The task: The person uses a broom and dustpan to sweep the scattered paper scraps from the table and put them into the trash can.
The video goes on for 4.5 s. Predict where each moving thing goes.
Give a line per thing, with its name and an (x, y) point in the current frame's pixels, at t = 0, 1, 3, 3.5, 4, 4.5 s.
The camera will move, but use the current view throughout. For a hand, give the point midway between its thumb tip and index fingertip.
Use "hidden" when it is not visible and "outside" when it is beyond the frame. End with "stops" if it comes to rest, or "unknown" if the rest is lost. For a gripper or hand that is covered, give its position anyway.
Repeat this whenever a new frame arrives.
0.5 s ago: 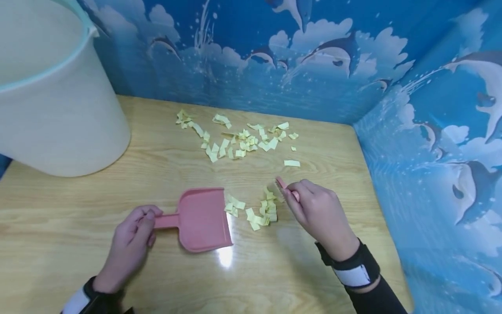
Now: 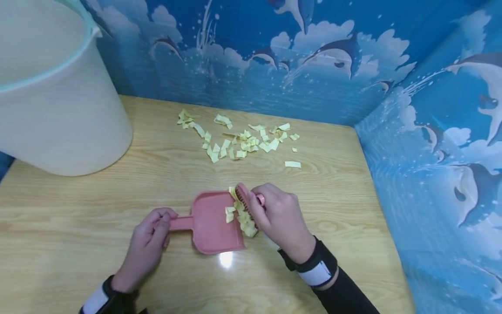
pink dustpan: (215, 222) (203, 225) hidden hidden (146, 190) (197, 230)
small pink hand brush: (246, 201) (275, 224) (291, 224) (310, 189) (321, 161) (289, 180)
left hand: (171, 215) (156, 219) unknown
right hand: (251, 198) (274, 209) (304, 208) (319, 186) (327, 164) (299, 186)

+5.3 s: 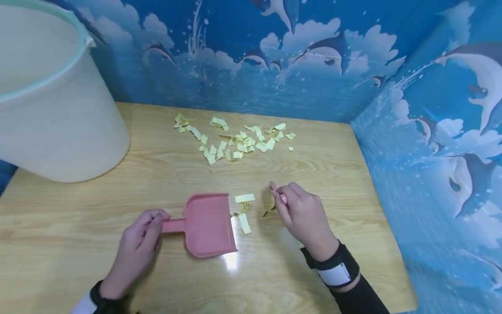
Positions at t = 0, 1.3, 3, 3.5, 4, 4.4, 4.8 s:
pink dustpan: (207, 225) (212, 224) hidden hidden (119, 165) (181, 199) (206, 202)
small pink hand brush: (277, 195) (248, 206) (284, 215) (291, 211) (301, 134) (283, 124) (286, 138)
right hand: (276, 197) (260, 200) (297, 202) (304, 197) (308, 139) (289, 130) (293, 146)

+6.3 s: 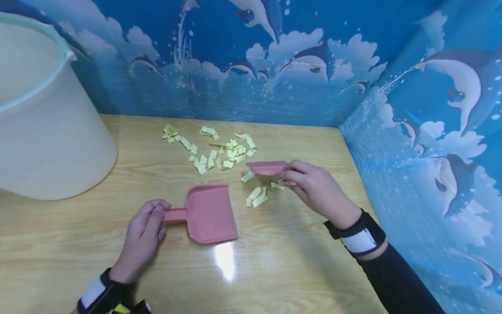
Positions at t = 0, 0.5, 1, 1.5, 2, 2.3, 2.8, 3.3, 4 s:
small pink hand brush: (268, 167) (260, 177) (284, 166) (285, 173) (236, 193) (224, 198) (265, 192) (227, 197) (272, 184)
right hand: (277, 184) (269, 192) (290, 179) (282, 172) (233, 194) (224, 199) (261, 191) (231, 200) (273, 178)

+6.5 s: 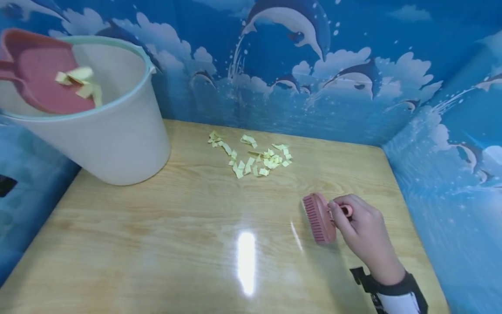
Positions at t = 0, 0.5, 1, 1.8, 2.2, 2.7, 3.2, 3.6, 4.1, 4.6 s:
pink dustpan: hidden hidden hidden (218, 220) (222, 219) (229, 220) (236, 224) (241, 224) stops
small pink hand brush: (320, 217) (323, 205) (317, 184) (279, 148) (284, 178) (283, 184) (307, 189) (291, 196) (257, 205) (287, 205)
yellow paper scraps: (261, 160) (261, 160) (261, 160) (264, 159) (261, 177) (264, 185) (268, 194) (268, 199) (247, 210) (244, 170)
right hand: (331, 206) (331, 193) (321, 167) (286, 153) (293, 187) (292, 197) (311, 202) (290, 203) (261, 212) (297, 203)

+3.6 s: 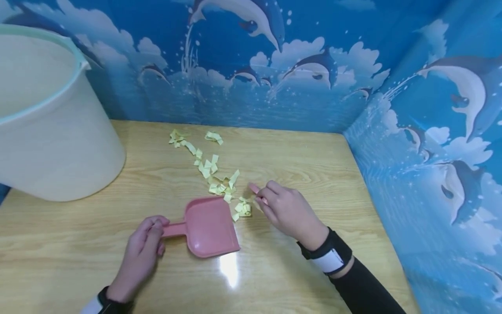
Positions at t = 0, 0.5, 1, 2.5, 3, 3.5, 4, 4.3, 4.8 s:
pink dustpan: (209, 227) (211, 226) (210, 226) hidden hidden (98, 201) (177, 232) (185, 232) (201, 232)
small pink hand brush: (257, 193) (220, 207) (251, 204) (273, 224) (227, 279) (252, 199) (247, 193) (277, 198) (223, 211)
yellow paper scraps: (234, 199) (211, 213) (207, 169) stops
right hand: (257, 200) (225, 214) (262, 200) (285, 220) (230, 258) (256, 192) (253, 205) (274, 200) (224, 216)

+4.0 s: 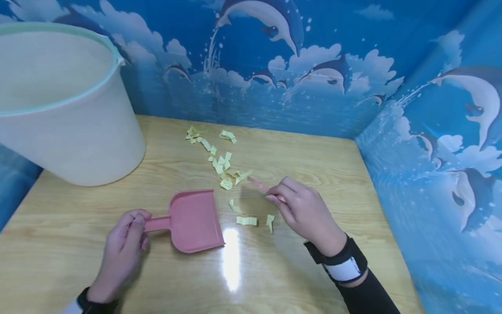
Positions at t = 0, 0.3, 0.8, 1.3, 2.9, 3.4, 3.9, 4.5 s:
pink dustpan: (194, 222) (200, 222) (215, 223) (211, 226) hidden hidden (149, 186) (179, 216)
small pink hand brush: (262, 188) (290, 194) (239, 202) (269, 204) (279, 218) (278, 218) (249, 165) (225, 164)
yellow paper scraps: (222, 165) (222, 165) (222, 165) (222, 165) (222, 165) (222, 165) (222, 165) (224, 177)
left hand: (142, 216) (153, 215) (170, 218) (168, 218) unknown
right hand: (267, 199) (286, 196) (239, 207) (263, 205) (291, 208) (290, 207) (256, 178) (231, 177)

